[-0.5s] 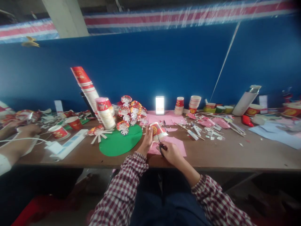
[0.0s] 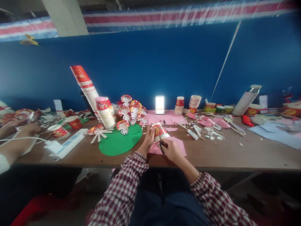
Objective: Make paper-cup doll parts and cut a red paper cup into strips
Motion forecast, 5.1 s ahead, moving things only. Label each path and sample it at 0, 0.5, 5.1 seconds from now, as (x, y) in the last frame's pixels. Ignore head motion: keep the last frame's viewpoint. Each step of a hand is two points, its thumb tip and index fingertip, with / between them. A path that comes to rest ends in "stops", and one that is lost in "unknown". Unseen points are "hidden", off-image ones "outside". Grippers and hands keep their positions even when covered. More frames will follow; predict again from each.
red paper cup: (158, 131) (160, 132) (144, 123)
black-handled scissors: (162, 144) (163, 144) (166, 133)
right hand: (159, 144)/(159, 146) (160, 144)/(161, 146) (164, 138)/(163, 131)

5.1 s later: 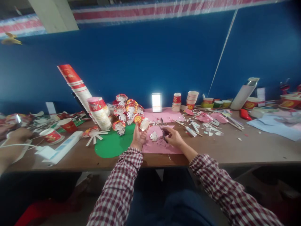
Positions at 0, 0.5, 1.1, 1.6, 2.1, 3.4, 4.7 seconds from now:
red paper cup: (141, 122) (144, 121) (150, 121) (151, 122) (151, 122) (151, 122) (153, 123)
left hand: (137, 121)/(143, 121) (141, 121)/(144, 120) (148, 123)/(149, 124) (149, 123)/(149, 123) (149, 123)/(150, 123) (149, 123)/(150, 123) (152, 124)/(146, 119)
right hand: (161, 137)/(160, 129) (160, 140)/(158, 135) stops

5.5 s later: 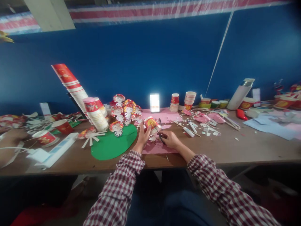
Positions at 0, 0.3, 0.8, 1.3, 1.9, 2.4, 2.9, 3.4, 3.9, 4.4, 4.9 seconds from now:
red paper cup: (152, 124) (152, 124) (152, 125) (153, 125) (154, 126) (153, 125) (140, 122) (144, 122) (148, 122) (150, 122) (150, 123)

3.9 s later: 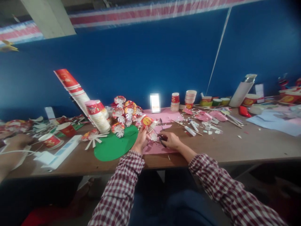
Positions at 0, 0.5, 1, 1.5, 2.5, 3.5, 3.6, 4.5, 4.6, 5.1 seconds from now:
red paper cup: (148, 122) (150, 122) (151, 123) (151, 123) (151, 123) (153, 125) (153, 124) (155, 125) stops
left hand: (148, 125)/(148, 124) (150, 126)/(150, 124) (151, 126)/(150, 125) (151, 126)/(151, 125) (152, 126)/(144, 119) (154, 127)/(147, 121) (154, 127)/(147, 121) (156, 129)/(149, 121) stops

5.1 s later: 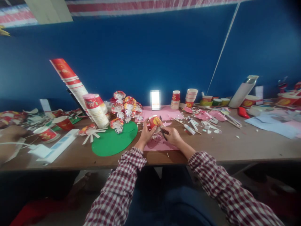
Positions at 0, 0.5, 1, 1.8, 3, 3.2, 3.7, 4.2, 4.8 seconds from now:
red paper cup: (155, 123) (146, 119) (140, 120) (149, 118) (150, 119) (150, 119) (150, 119) (154, 121) (154, 121)
left hand: (157, 126)/(150, 118) (147, 121)/(146, 119) (141, 120)/(142, 119) (150, 123)/(149, 121) (151, 123)/(150, 122) (151, 123)/(150, 122) (152, 123)/(145, 116) (154, 125)/(148, 118) (154, 125)/(146, 118)
right hand: (160, 133)/(161, 134) (159, 135)/(159, 132) (157, 139)/(158, 135) (157, 138)/(158, 134) (158, 137)/(157, 133) stops

